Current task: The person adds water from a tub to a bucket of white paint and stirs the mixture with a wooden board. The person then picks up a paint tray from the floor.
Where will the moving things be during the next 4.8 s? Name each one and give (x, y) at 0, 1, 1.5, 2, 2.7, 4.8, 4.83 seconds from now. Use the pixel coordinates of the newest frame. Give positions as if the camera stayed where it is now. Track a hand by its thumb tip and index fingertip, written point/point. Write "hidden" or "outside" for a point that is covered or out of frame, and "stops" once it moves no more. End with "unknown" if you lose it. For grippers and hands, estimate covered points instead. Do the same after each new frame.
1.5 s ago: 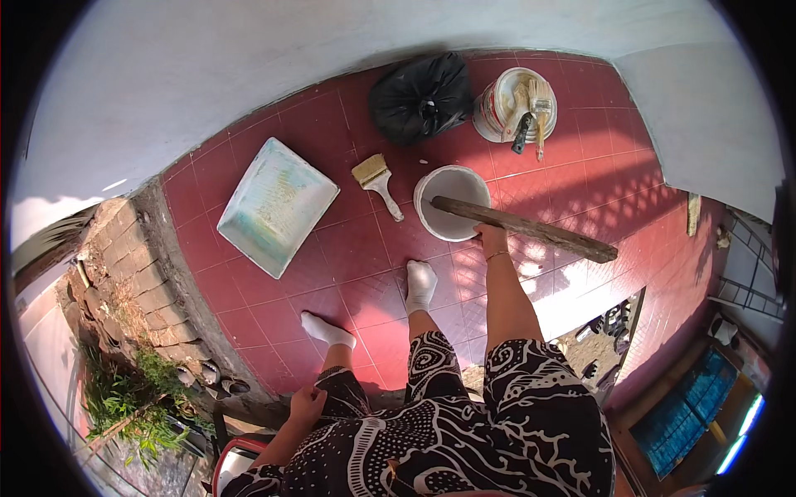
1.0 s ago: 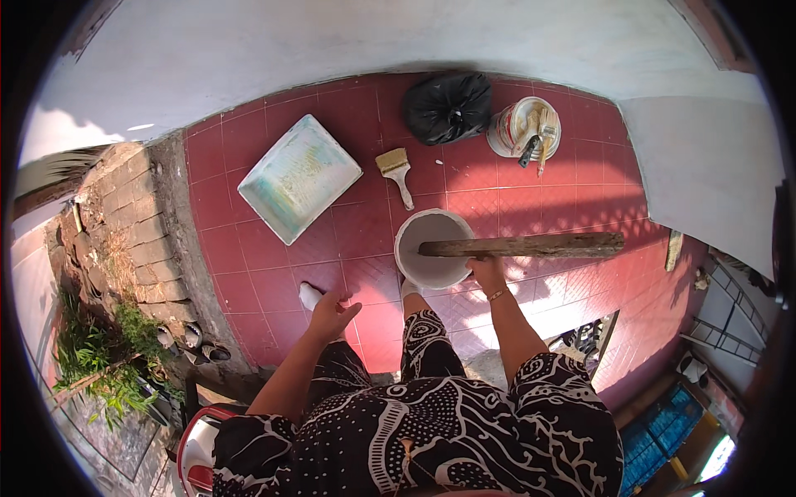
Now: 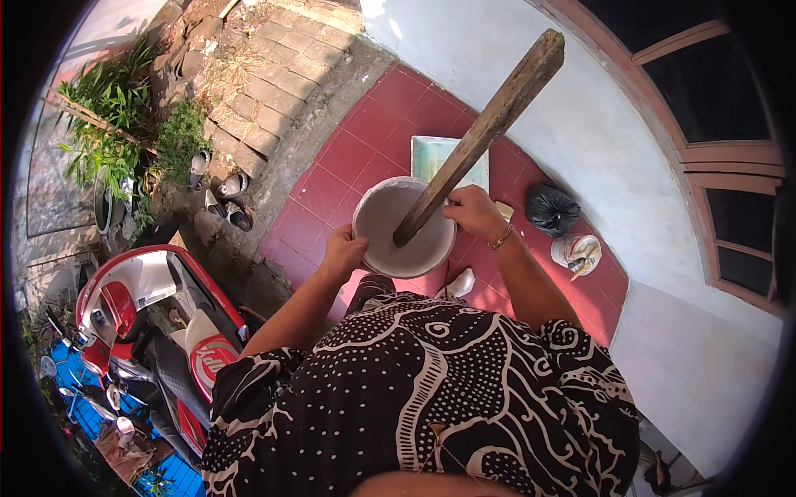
white paint bucket: (404, 227) (236, 238) (194, 217) (158, 194) (150, 168) (84, 189) (84, 190)
long wooden board: (483, 134) (176, 169) (136, 172) (108, 166) (90, 167) (49, 213) (49, 212)
left hand: (366, 239)/(375, 229) (234, 281)/(234, 272) (191, 262)/(193, 257) (151, 234)/(157, 229) (143, 201)/(150, 198) (74, 203)/(82, 212) (73, 204)/(81, 212)
right hand: (447, 208)/(447, 208) (517, 204)/(521, 208) (478, 138)/(481, 138) (465, 114)/(469, 118) outside outside outside

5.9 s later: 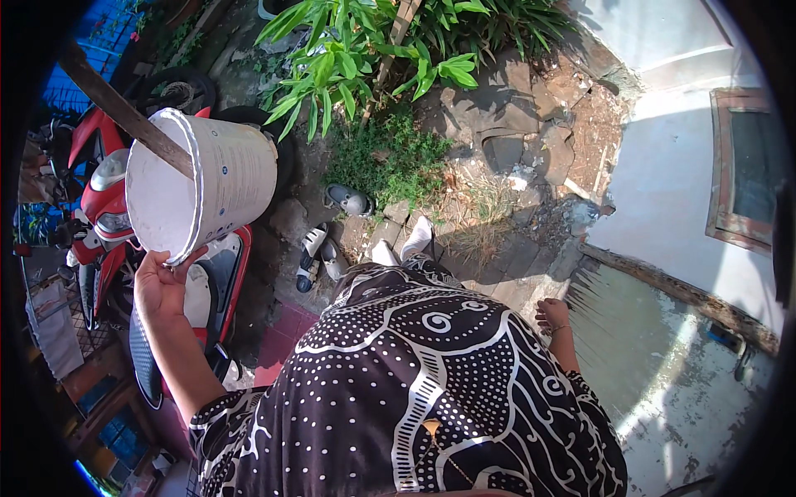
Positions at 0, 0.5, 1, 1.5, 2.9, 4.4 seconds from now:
white paint bucket: (199, 184) (201, 179) (196, 175) (195, 152) (229, 51) (233, 28)
long wooden board: (124, 116) (132, 107) (139, 106) (134, 83) outside outside
left hand: (163, 251)/(167, 228) (162, 243)/(166, 222) (156, 234)/(161, 214) (154, 211)/(161, 193) (189, 87)/(197, 83) (205, 49)/(211, 50)
right hand: (538, 300)/(540, 298) (542, 277)/(545, 275) (514, 305)/(516, 304) (514, 280)/(518, 277) (452, 24)/(471, 22) outside

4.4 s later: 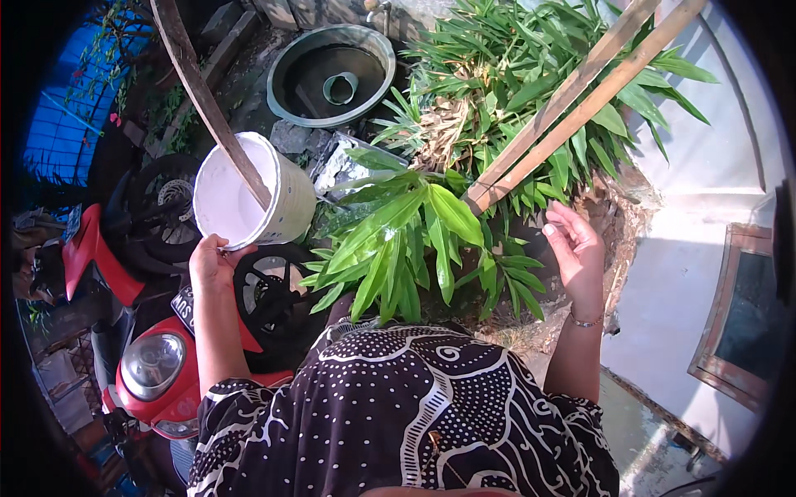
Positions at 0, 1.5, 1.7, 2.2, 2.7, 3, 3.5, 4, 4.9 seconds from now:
white paint bucket: (252, 193) (244, 192) (243, 197) (255, 208) (257, 202) (257, 199) (261, 200) (264, 201) (311, 147)
long wooden board: (204, 102) (205, 145) (206, 156) (218, 168) (223, 167) (226, 163) (235, 164) (245, 162) (308, 108)
left hand: (222, 235)/(228, 225) (229, 220)/(228, 212) (227, 225)/(225, 217) (239, 232)/(238, 224) (243, 224)/(242, 215) (244, 219)/(243, 212) (246, 222)/(246, 213) (251, 224)/(249, 216) (297, 172)/(290, 157)
right hand: (547, 226)/(554, 202) (346, 106)/(354, 99) (347, 102)/(357, 94) (349, 95)/(365, 89) (359, 92)/(367, 92) (354, 88)/(355, 85) (349, 93)/(349, 90) (352, 81)/(355, 84) (355, 76)/(360, 72)

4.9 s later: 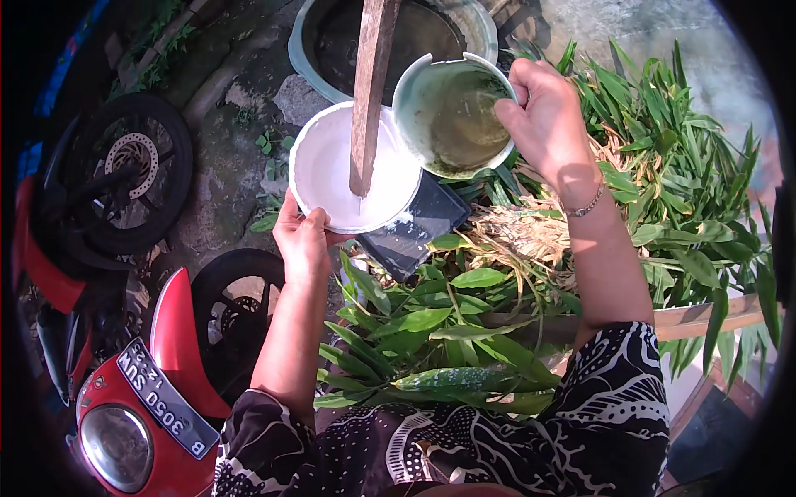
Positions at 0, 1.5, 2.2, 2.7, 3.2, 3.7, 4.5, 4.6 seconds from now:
white paint bucket: (356, 168) (334, 175) (302, 232) (314, 256) (395, 324) (535, 404) (602, 425) (596, 425)
long wooden board: (369, 93) (344, 99) (307, 116) (392, 90) (582, 156) (732, 262) (687, 388) (676, 392)
teal plastic water dipper: (454, 116) (459, 73) (411, 64) (439, 64) (439, 64) hidden hidden hidden
left hand: (322, 210)/(313, 172) (301, 222)/(293, 182) (271, 277)/(251, 247) (270, 295)/(250, 265) (309, 360)/(297, 298) (485, 486)/(534, 415) (619, 451)/(645, 412) (612, 449)/(636, 415)
right hand: (511, 97)/(526, 97) (503, 79)/(511, 84) (439, 72)/(440, 71) (460, 173)/(446, 90) (580, 376)/(621, 276) (599, 493)/(609, 482) (431, 464)/(432, 459) (444, 463)/(443, 460)

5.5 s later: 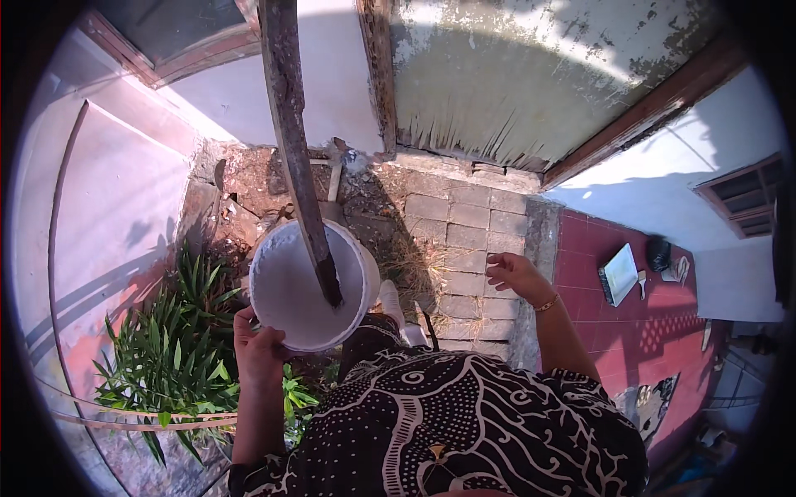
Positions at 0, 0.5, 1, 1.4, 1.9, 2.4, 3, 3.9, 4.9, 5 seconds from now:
white paint bucket: (312, 285) (376, 223) (429, 181) (534, 210) (616, 267) (624, 271) (638, 248) (658, 312) (664, 345) (669, 342)
long wooden board: (294, 152) (415, 122) (503, 121) (586, 187) (649, 274) (648, 311) (648, 284) (658, 343) (656, 388) (661, 381)
left hand: (278, 329)/(259, 304) (328, 254)/(319, 228) (368, 191)/(367, 166) (474, 198)/(477, 176) (575, 245)/(577, 229) (598, 247)/(602, 240) (608, 214)/(612, 213) (636, 275)/(640, 273) (657, 323)/(659, 324) (662, 321)/(664, 321)
right hand: (495, 265)/(493, 259) (592, 277)/(590, 275) (571, 250)/(568, 246) (571, 265)/(564, 264) (614, 307)/(604, 292) (618, 317)/(612, 305) (623, 280)/(618, 278) (639, 338)/(636, 337) (646, 371)/(645, 365) (652, 368)/(650, 363)

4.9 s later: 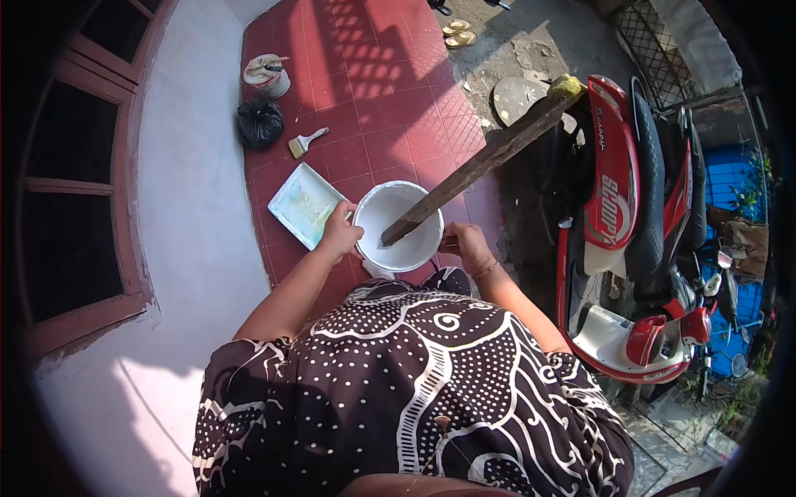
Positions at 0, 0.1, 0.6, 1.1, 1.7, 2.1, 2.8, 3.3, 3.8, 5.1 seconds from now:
white paint bucket: (398, 226) (390, 207) (388, 140) (377, 101) (350, 79) (345, 81) (324, 100) (315, 97) stops
long wooden board: (479, 165) (464, 147) (426, 68) (390, 37) (346, 29) (316, 44) (304, 61) (302, 59) (301, 46) (300, 52)
left hand: (361, 232)/(360, 208) (354, 213)/(351, 190) (357, 162)/(346, 147) (355, 125)/(341, 118) (338, 103)/(327, 102) (343, 101)/(335, 105) (321, 119)/(313, 120) (305, 114)/(298, 114) (298, 117)/(290, 117) (275, 150)/(268, 155)
right hand: (451, 224)/(440, 230) (443, 202)/(434, 209) (429, 119)/(426, 128) (406, 73)/(404, 82) (365, 57)/(369, 61) (344, 54)/(348, 59) (327, 75)/(329, 80) (300, 70)/(300, 72) (308, 74)/(301, 75) (312, 79)/(308, 80)

